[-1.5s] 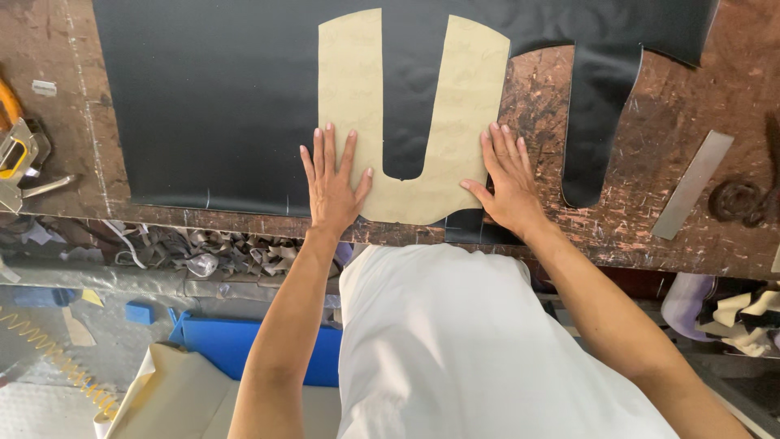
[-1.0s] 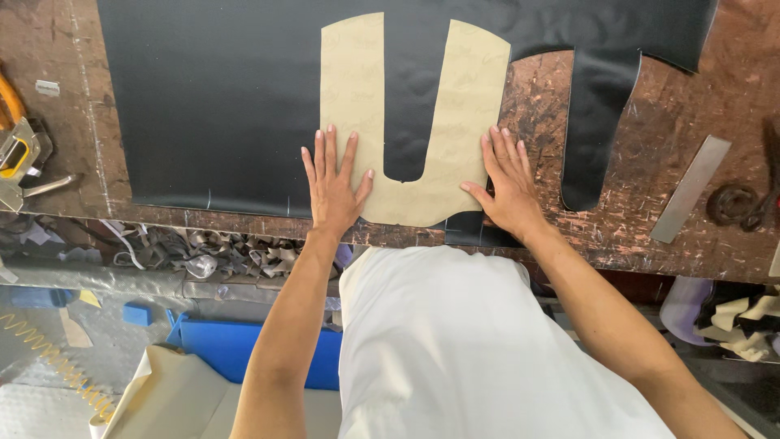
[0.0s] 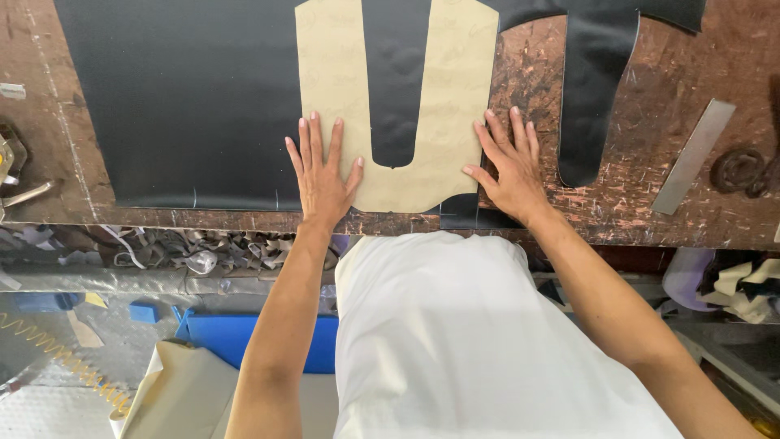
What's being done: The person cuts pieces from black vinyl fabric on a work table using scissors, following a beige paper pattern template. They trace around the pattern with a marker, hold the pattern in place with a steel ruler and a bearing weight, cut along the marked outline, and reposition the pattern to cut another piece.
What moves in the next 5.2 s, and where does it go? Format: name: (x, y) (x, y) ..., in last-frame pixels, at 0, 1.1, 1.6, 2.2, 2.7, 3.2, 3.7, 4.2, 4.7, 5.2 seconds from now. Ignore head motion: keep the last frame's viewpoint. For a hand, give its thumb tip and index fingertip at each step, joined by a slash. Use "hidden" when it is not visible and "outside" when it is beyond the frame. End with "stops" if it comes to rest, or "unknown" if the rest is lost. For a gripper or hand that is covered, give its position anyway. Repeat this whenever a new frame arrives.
left hand: (360, 160)/(338, 120) (417, 185)/(415, 142) (424, 176)/(426, 132) (425, 166)/(431, 118) (426, 169)/(432, 121) (424, 179)/(434, 132) (440, 155)/(447, 105) (440, 156)/(449, 105) (425, 179)/(437, 138) (413, 187)/(427, 150)

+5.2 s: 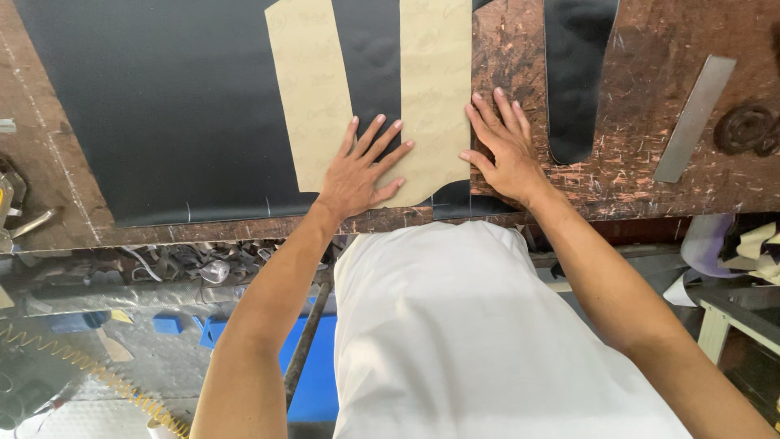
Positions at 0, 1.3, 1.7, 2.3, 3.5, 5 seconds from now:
round steel bearing: (743, 130) (746, 130) (631, 94) (436, 33) stops
flat steel ruler: (695, 119) (695, 119) (695, 119) (695, 119) (659, 87) (300, 78)
left hand: (403, 180)/(413, 141) (412, 174)/(414, 140) (414, 172)/(418, 131) (410, 162)/(438, 116) (369, 192)/(332, 165) (370, 194)/(317, 157)
right hand: (462, 156)/(469, 105) (716, 138)/outside unknown

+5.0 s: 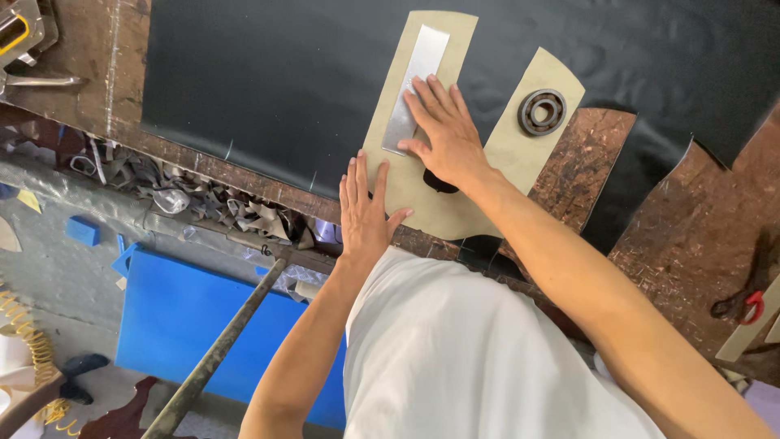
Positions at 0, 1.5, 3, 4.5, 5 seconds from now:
left hand: (411, 213)/(384, 160) (373, 179)/(353, 151) (376, 185)/(360, 183) (449, 240)/(458, 217) (432, 247)/(440, 226)
right hand: (403, 147)/(408, 92) (483, 243)/(484, 237) (424, 243)/(422, 218) (692, 305)/(713, 298) (733, 295)/(767, 283)

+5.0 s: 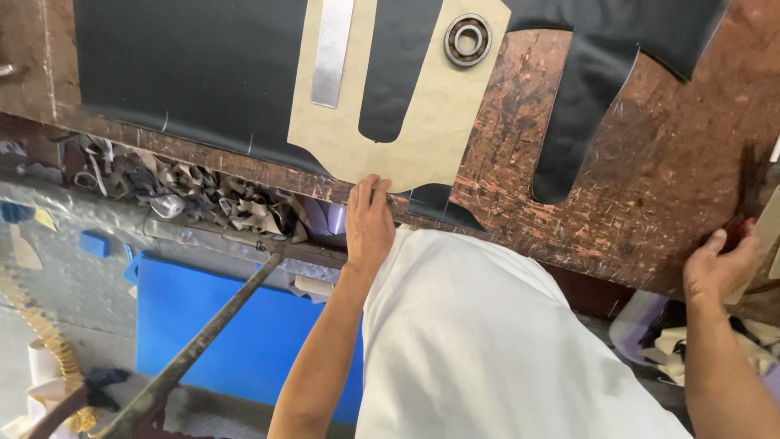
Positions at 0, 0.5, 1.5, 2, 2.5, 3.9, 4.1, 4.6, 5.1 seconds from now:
scissors with red and black handles: (745, 210) (746, 212) (530, 210) (518, 206) (516, 207) (494, 179) (488, 173) (475, 178) (469, 193)
left hand: (383, 204)/(386, 181) (386, 196)/(387, 180) (444, 207)/(434, 179) (447, 211)/(441, 180) (448, 212)/(441, 181) (448, 214)/(406, 182) (448, 215)/(404, 184) (449, 214)/(398, 187) (451, 214)/(389, 186)
right hand: (723, 228)/(759, 209) (715, 229)/(754, 209) (563, 253)/(558, 235) (551, 242)/(543, 225) (544, 242)/(542, 228) (534, 205)/(533, 191) (531, 197)/(529, 182) (518, 201)/(516, 184) (505, 221)/(506, 203)

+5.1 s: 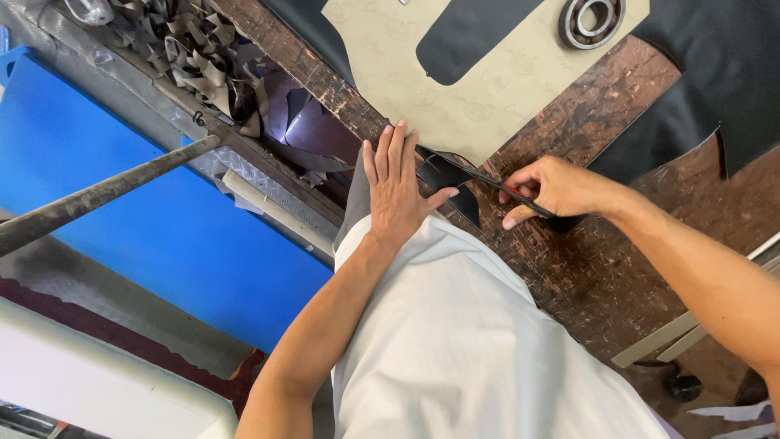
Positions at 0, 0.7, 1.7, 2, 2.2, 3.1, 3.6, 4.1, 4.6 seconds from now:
scissors with red and black handles: (494, 184) (475, 193) (459, 196) (447, 194) (435, 187) (415, 187) (414, 187) (447, 160) (461, 141)
left hand: (457, 194)/(411, 133) (457, 195)/(401, 129) (449, 207)/(385, 128) (409, 173)/(390, 123) (370, 142)/(386, 109) (362, 134)/(381, 107) stops
right hand: (508, 227)/(513, 209) (478, 237)/(488, 220) (459, 237)/(472, 220) (448, 241)/(452, 228) (434, 236)/(435, 223) (400, 234)/(413, 228) (400, 234)/(414, 230) (465, 209)/(466, 200) (491, 183)/(488, 173)

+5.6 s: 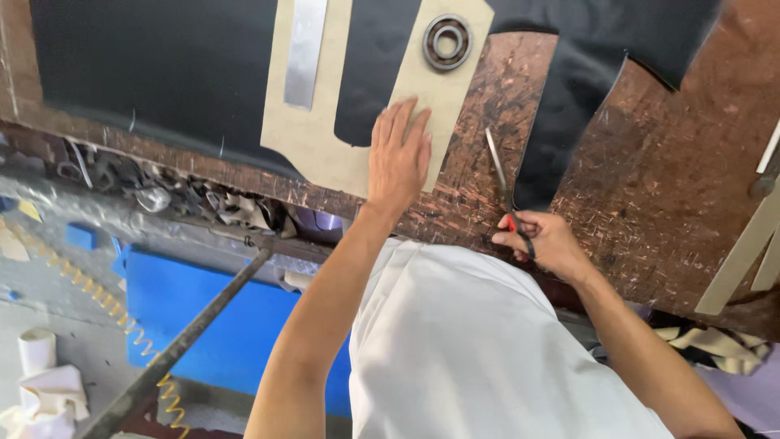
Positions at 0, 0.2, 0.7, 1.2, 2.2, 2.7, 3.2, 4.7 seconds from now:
scissors with red and black handles: (506, 195) (481, 203) (455, 162) (466, 129) (467, 122) (488, 150) (407, 237) (382, 216)
left hand: (427, 139)/(425, 110) (453, 91)/(445, 45) (458, 75)/(475, 38) (462, 70)/(483, 32) (463, 72)/(480, 32) (398, 70)/(405, 32) (311, 181)/(303, 164) (313, 176)/(311, 166)
right hand: (496, 239)/(499, 230) (470, 244)/(471, 236) (429, 196)/(432, 191) (431, 158)/(443, 158) (431, 151)/(442, 152) (460, 198)/(466, 189) (423, 276)/(429, 259) (391, 259)/(403, 243)

